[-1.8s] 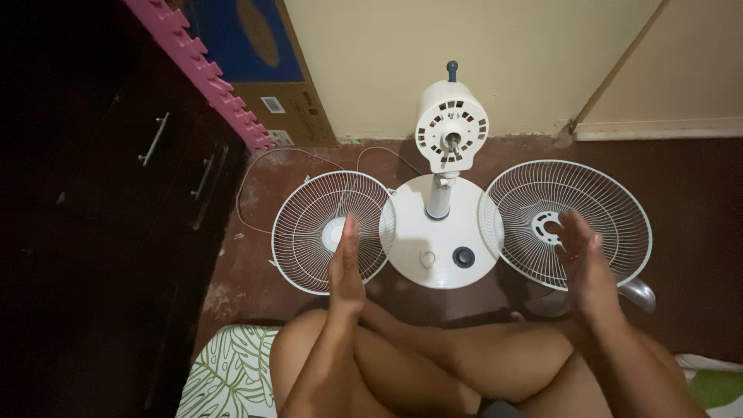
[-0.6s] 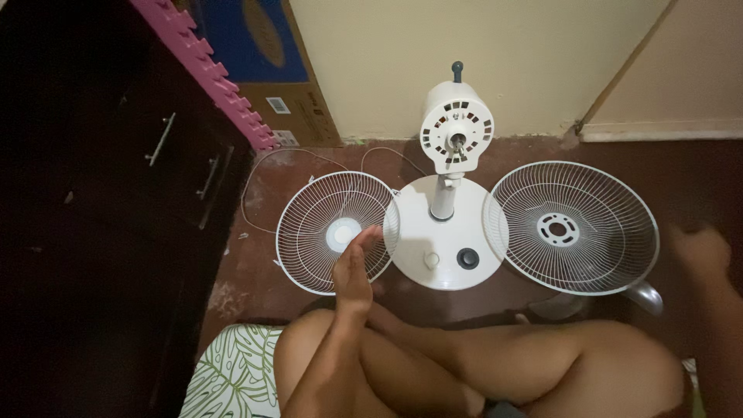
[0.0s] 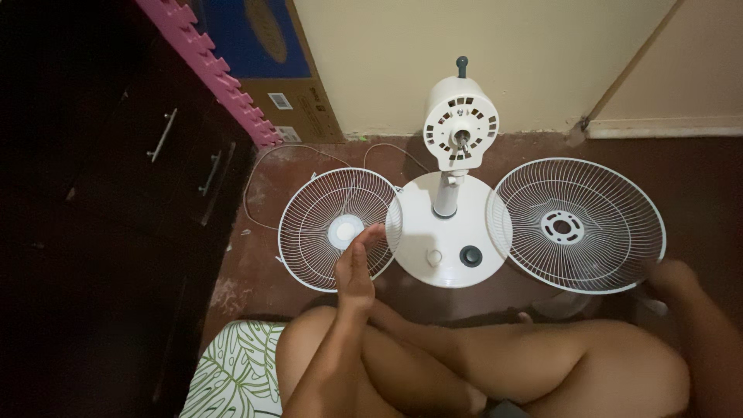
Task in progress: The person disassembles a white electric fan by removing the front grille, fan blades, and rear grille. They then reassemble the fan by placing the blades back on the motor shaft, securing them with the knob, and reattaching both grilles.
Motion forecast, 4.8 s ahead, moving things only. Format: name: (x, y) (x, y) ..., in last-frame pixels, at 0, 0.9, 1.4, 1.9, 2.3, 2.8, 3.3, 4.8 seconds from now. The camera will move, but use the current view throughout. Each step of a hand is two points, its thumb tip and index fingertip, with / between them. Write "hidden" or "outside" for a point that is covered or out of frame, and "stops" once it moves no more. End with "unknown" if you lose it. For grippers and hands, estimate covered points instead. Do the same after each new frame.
white rear fan grille with open hub: (563, 226) (600, 209) (653, 166) (568, 132) (487, 143) (464, 148) (465, 143) (461, 132)
left hand: (355, 243)/(376, 228) (357, 240)/(376, 227) (361, 241)/(380, 227) (385, 223)/(399, 204) (348, 196)/(372, 174) (357, 192)/(371, 183) (362, 179)/(375, 167) (363, 156)/(372, 147)
right hand: (643, 256)/(645, 272) (705, 238)/(705, 246) (741, 226)/(730, 230) (713, 189)/(697, 191) (653, 179)/(643, 177) (616, 174)/(612, 177) (602, 170)/(601, 171) (571, 169)/(574, 165)

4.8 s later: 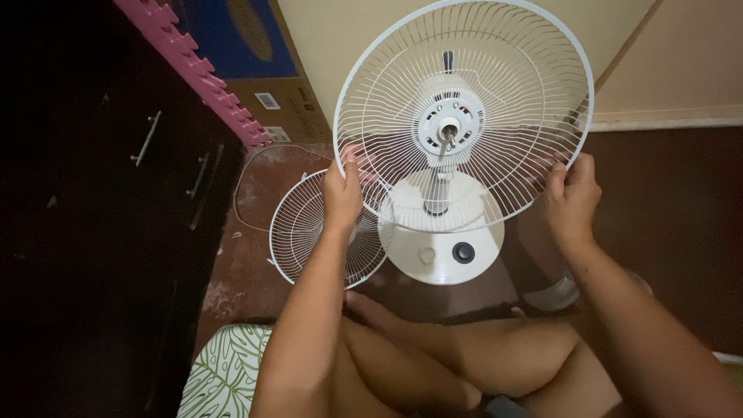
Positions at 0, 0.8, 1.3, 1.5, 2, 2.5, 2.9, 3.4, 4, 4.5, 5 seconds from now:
white plastic lock nut: (426, 254) (426, 254) (426, 254) (426, 254) (426, 254) (426, 257) (427, 261) (458, 143) (449, 131) stops
left hand: (351, 154)/(360, 145) (383, 197)/(389, 188) (381, 196)/(392, 191) stops
right hand: (559, 163)/(562, 159) (558, 157)/(557, 153) (535, 194)/(535, 195) (475, 255)/(479, 249) (426, 258)/(431, 254) (425, 265)/(428, 258) (438, 285)/(426, 247) (458, 167)/(467, 131) (451, 153)/(457, 118) (450, 154)/(463, 116) (436, 143)/(466, 128)

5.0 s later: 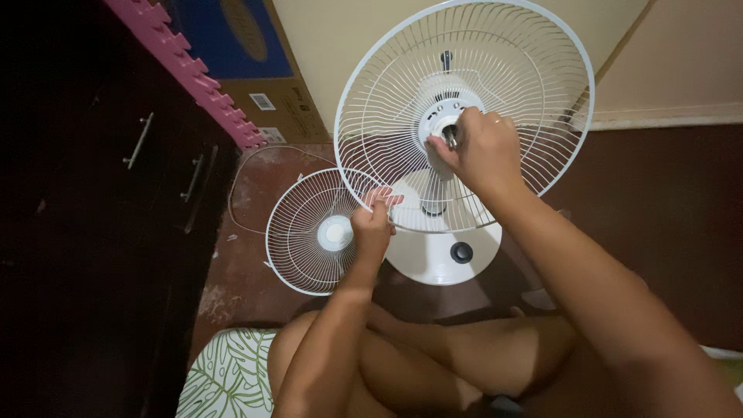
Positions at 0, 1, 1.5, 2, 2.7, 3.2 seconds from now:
right hand: (430, 144)/(460, 129) (431, 145)/(462, 132) (442, 154)/(458, 124) (427, 153)/(469, 122) (430, 155)/(471, 132) (440, 152)/(462, 125)

